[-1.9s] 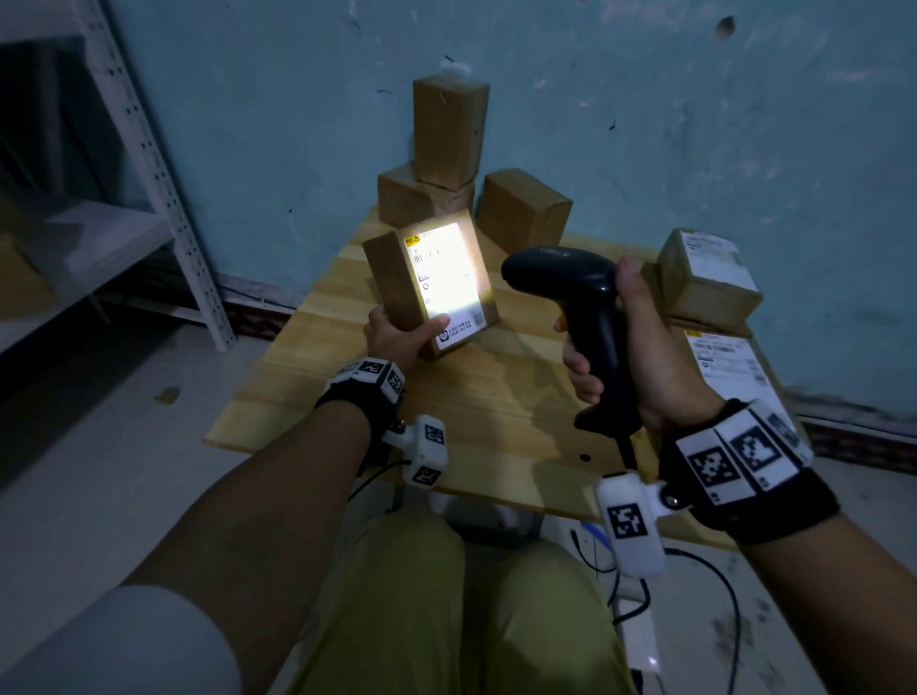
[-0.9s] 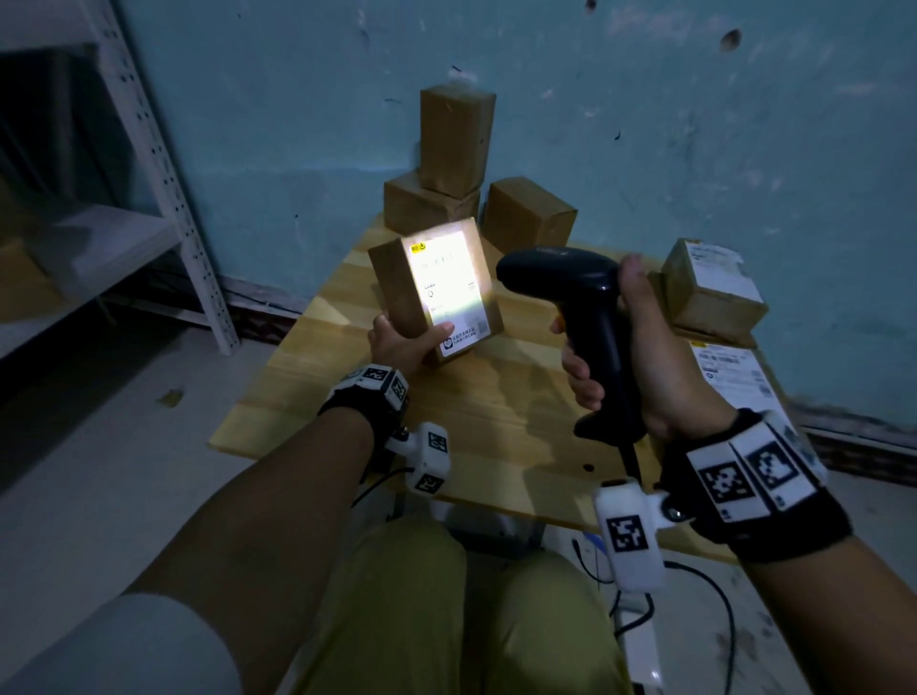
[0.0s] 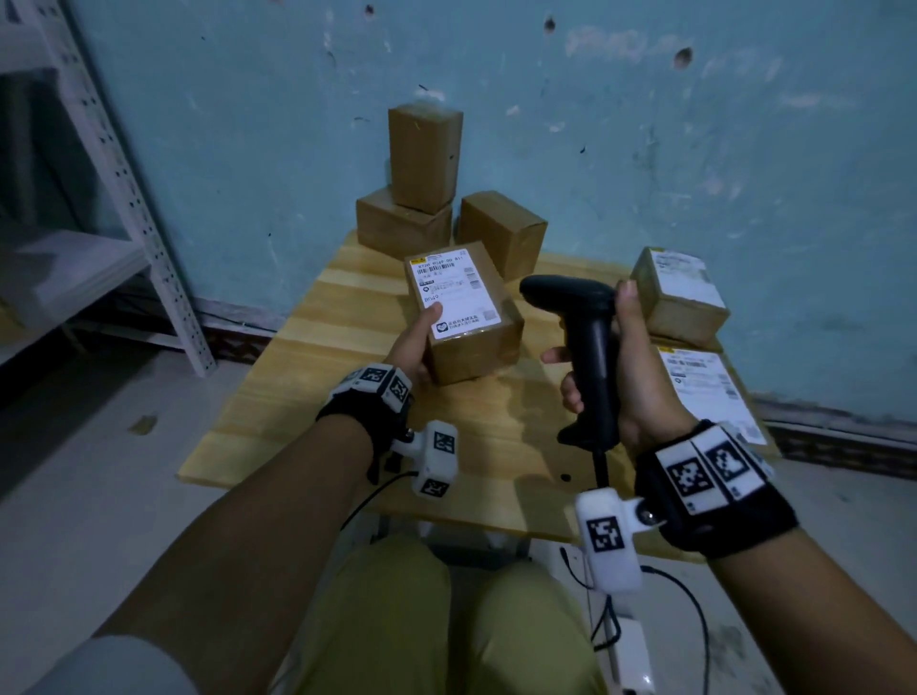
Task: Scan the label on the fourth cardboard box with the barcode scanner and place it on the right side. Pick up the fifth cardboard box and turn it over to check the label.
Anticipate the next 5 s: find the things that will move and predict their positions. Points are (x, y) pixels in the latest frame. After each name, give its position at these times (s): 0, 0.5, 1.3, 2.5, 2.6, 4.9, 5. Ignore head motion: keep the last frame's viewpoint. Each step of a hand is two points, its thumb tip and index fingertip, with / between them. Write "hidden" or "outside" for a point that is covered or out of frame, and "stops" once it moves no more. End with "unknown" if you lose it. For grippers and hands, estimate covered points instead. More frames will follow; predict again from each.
black barcode scanner: (589, 344) (761, 333) (903, 418) outside outside (553, 351) (554, 351)
cardboard box with white label: (464, 311) (575, 310) (701, 354) (707, 354) (710, 355) (726, 378) (726, 378)
left hand: (442, 306)/(455, 328) (565, 297)/(579, 319) (738, 328)/(745, 363) (794, 333)/(698, 347) (788, 326)/(715, 343) (520, 256)/(540, 210) (520, 253)/(541, 217)
right hand: (622, 282)/(546, 309) (733, 312)/(722, 317) (854, 400)/(843, 400) (904, 403)/(883, 402) (916, 403)/(883, 398) (534, 337)/(537, 354) (535, 337)/(538, 354)

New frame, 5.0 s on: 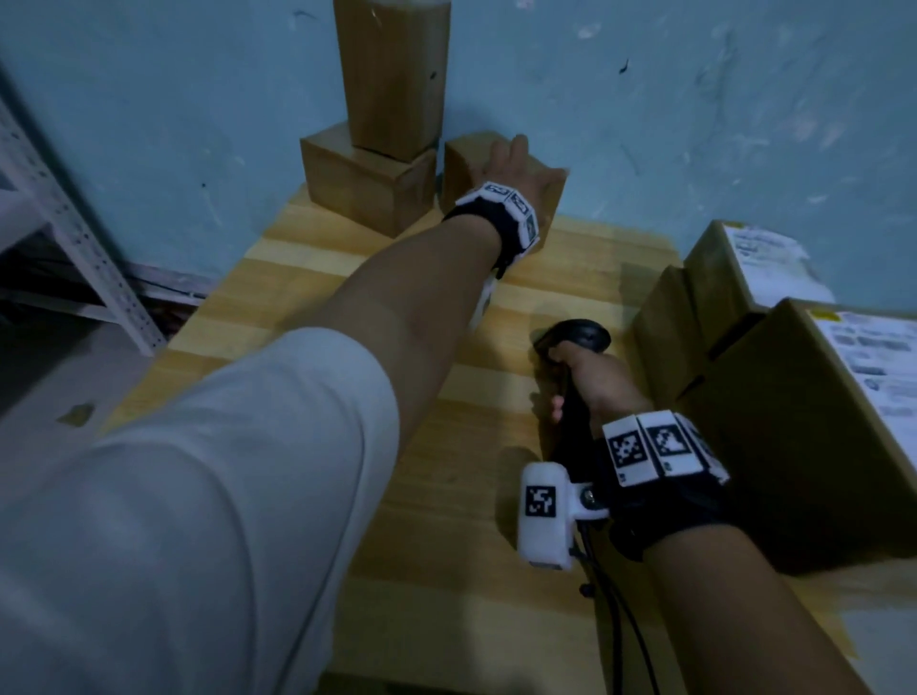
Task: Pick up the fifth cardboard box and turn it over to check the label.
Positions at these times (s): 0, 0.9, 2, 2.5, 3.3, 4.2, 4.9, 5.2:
black barcode scanner: (573, 370) (572, 369) (571, 359) (571, 360) (567, 359) (575, 313) (585, 349) (569, 358)
taped cardboard box with label: (500, 183) (492, 193) (463, 271) (464, 271) (466, 273) (491, 263) (472, 297) (450, 295)
left hand: (530, 221)/(562, 167) (533, 226)/(543, 211) (519, 335)/(521, 297) (514, 327)/(524, 301) (544, 313)/(471, 228) (490, 242)/(455, 274) (460, 332)/(402, 292) (478, 320)/(366, 299)
right hand: (547, 351)/(550, 368) (546, 354)/(550, 371) (550, 355)/(558, 371) (550, 355)/(555, 368) (550, 352)/(562, 368) (539, 267)/(508, 289) (549, 292)/(526, 316) (507, 339)/(528, 334)

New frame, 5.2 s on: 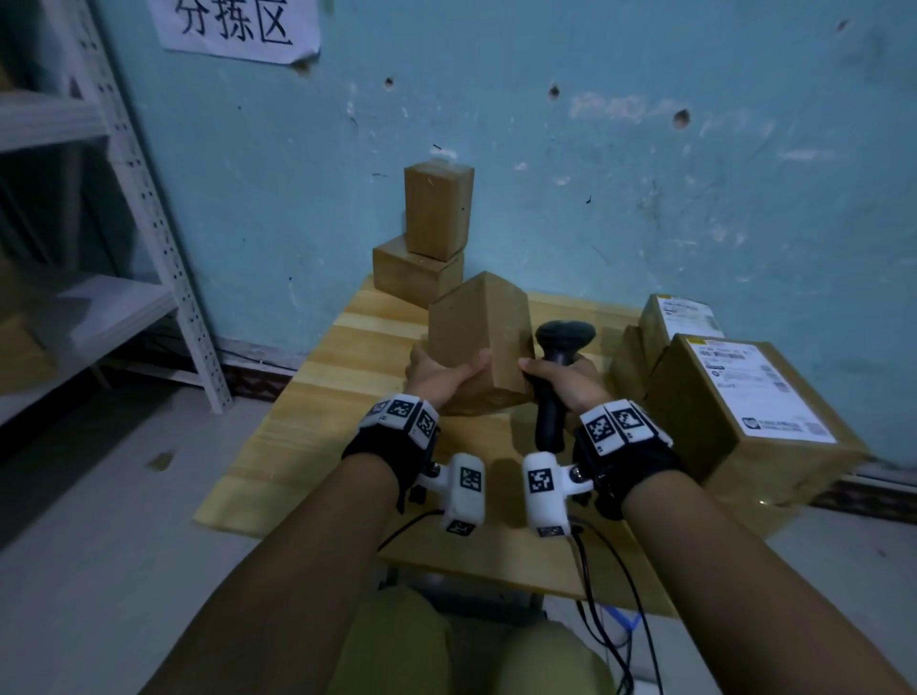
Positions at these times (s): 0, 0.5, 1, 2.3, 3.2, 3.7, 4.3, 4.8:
black barcode scanner: (555, 375) (552, 382) (557, 388) (554, 408) (550, 415) (547, 412) (554, 402) (565, 399)
taped cardboard box with label: (480, 341) (482, 336) (494, 358) (505, 347) (491, 353) (490, 361) stops
left hand: (499, 347)/(427, 345) (466, 344)/(445, 335) (492, 405)/(462, 348) (503, 337)/(446, 336) (490, 348)/(492, 364) (463, 317)/(491, 352) (450, 335)/(494, 355) (442, 370)/(450, 344)
right hand: (516, 363)/(529, 363) (528, 359)/(522, 362) (541, 371)/(529, 368) (539, 372)/(521, 377) (529, 377)/(510, 386) (518, 380)/(501, 397) (533, 366)/(519, 375) (533, 384)/(540, 376)

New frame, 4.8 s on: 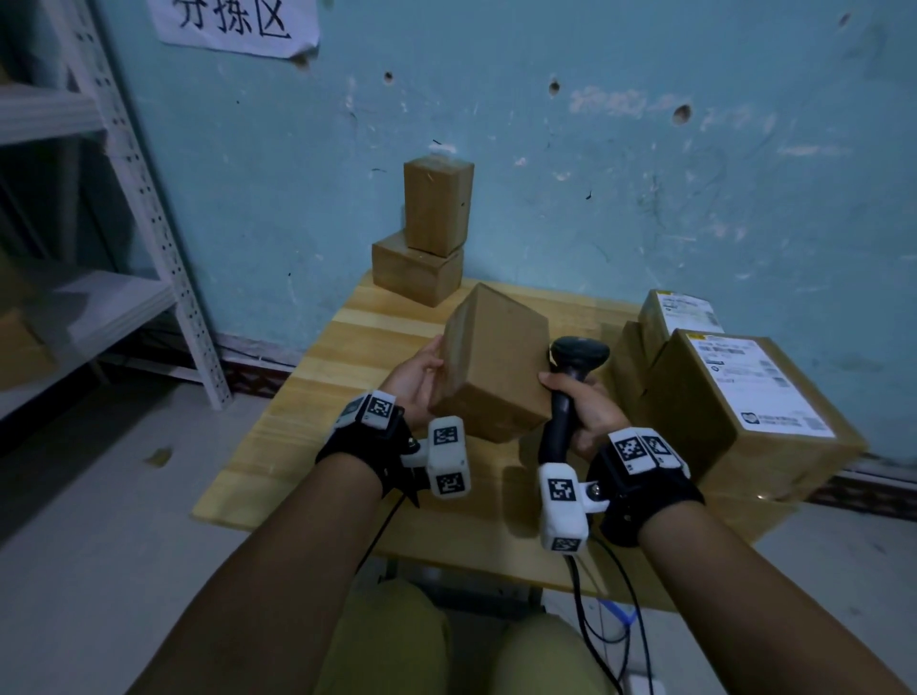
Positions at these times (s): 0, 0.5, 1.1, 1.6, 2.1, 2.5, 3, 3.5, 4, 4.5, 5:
black barcode scanner: (565, 394) (554, 394) (556, 391) (552, 397) (559, 398) (548, 399) (565, 393) (567, 391) (561, 386) (559, 376) (549, 375)
taped cardboard box with label: (494, 361) (498, 357) (483, 358) (463, 337) (471, 340) (468, 323) (473, 342) (479, 350) (479, 353) (480, 352) (470, 363)
left hand: (441, 365)/(450, 340) (448, 339)/(489, 370) (451, 345)/(480, 355) (453, 351)/(417, 306) (436, 340)/(410, 334) (447, 347)/(411, 335) (450, 389)/(397, 333) (454, 392)/(414, 339) (443, 373)/(418, 375) (459, 401)/(439, 372) (461, 399)/(454, 386)
right hand: (533, 379)/(540, 371) (539, 367)/(535, 365) (537, 358)/(529, 359) (533, 362)/(520, 363) (537, 365)/(529, 362) (528, 367)/(520, 361) (545, 365)/(544, 357) (546, 361)/(545, 356) (542, 355)/(537, 350) (539, 349)/(537, 344) (532, 347)/(529, 341)

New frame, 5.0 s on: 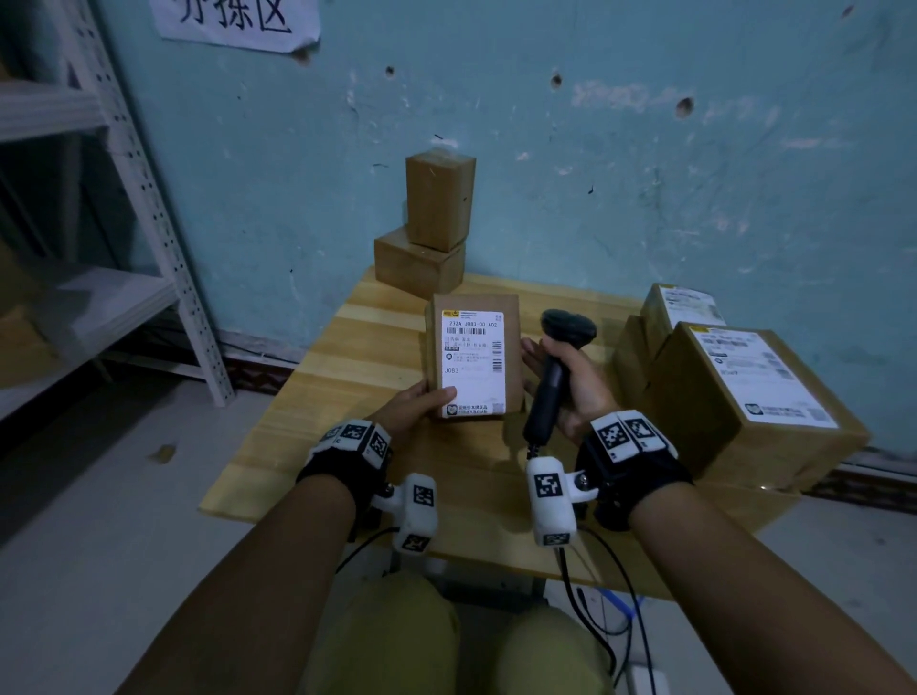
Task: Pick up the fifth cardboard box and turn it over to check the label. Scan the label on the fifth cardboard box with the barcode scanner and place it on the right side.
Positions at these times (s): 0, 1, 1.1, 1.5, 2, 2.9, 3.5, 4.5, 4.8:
black barcode scanner: (553, 368) (541, 374) (538, 377) (533, 379) (524, 382) (561, 383) (559, 384) (585, 365) (587, 359)
taped cardboard box with label: (474, 357) (467, 350) (466, 350) (466, 352) (465, 351) (444, 338) (447, 340) (561, 343) (563, 345)
left hand: (466, 392)/(458, 380) (460, 399)/(453, 385) (459, 397)/(455, 384) (461, 398)/(455, 385) (461, 397)/(453, 384) (448, 388)/(428, 373) (450, 388)/(437, 376) (550, 352)/(562, 385) (546, 357)/(567, 377)
right hand: (535, 341)/(533, 335) (556, 324)/(520, 385) (554, 326)/(515, 389) (549, 325)/(498, 390) (536, 323)/(483, 386) (575, 321)/(529, 373) (572, 324)/(513, 359) (561, 353)/(565, 372) (561, 345)/(566, 367)

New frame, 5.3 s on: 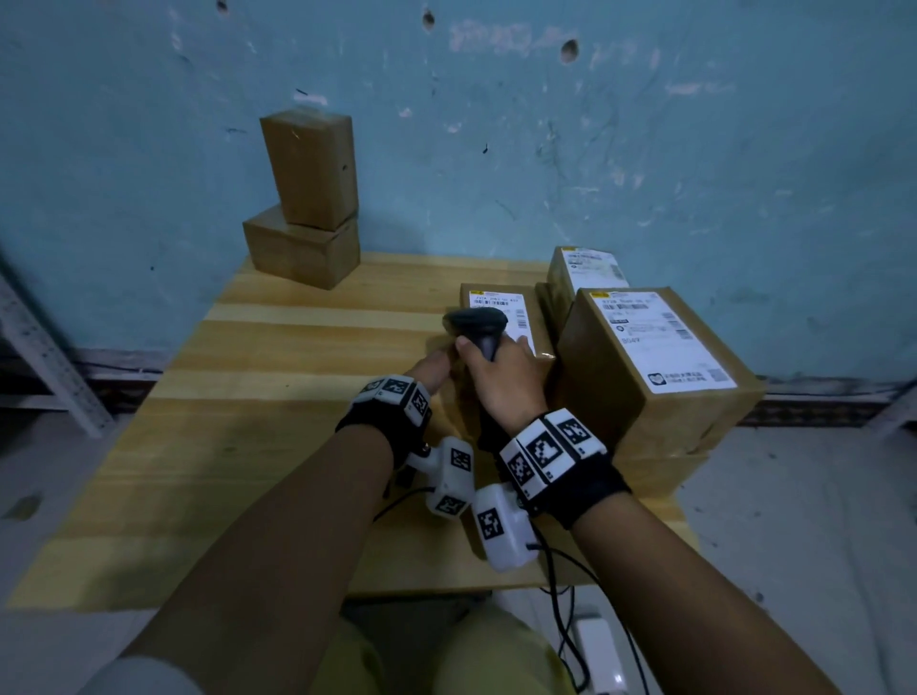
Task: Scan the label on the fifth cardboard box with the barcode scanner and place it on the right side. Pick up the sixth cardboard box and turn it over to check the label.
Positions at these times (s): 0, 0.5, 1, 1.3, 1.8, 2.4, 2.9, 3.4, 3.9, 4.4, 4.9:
black barcode scanner: (480, 350) (481, 350) (486, 351) (483, 350) (483, 339) (438, 341) (390, 329) (406, 294) (402, 301) (402, 304) (400, 313)
cardboard box with dark spot: (311, 168) (311, 168) (311, 168) (311, 168) (311, 168) (311, 168) (311, 168) (310, 166) (314, 159) (291, 190) (295, 276)
left hand: (461, 344)/(464, 369) (457, 346)/(460, 369) (460, 386)/(480, 386) (446, 394)/(469, 380) (456, 400)/(459, 363) (417, 400)/(417, 371) (302, 317)/(279, 301) (335, 223)/(263, 181) (344, 188)/(261, 161) (294, 192)/(226, 205) (255, 289)/(236, 268)
right hand: (460, 336)/(478, 345) (462, 338)/(485, 339) (455, 331)/(465, 355) (458, 335)/(471, 344) (459, 323)/(470, 341) (414, 320)/(430, 353) (366, 303)/(381, 331) (386, 265)/(413, 286) (389, 273)/(412, 295) (390, 270)/(412, 293) (349, 272)/(372, 304)

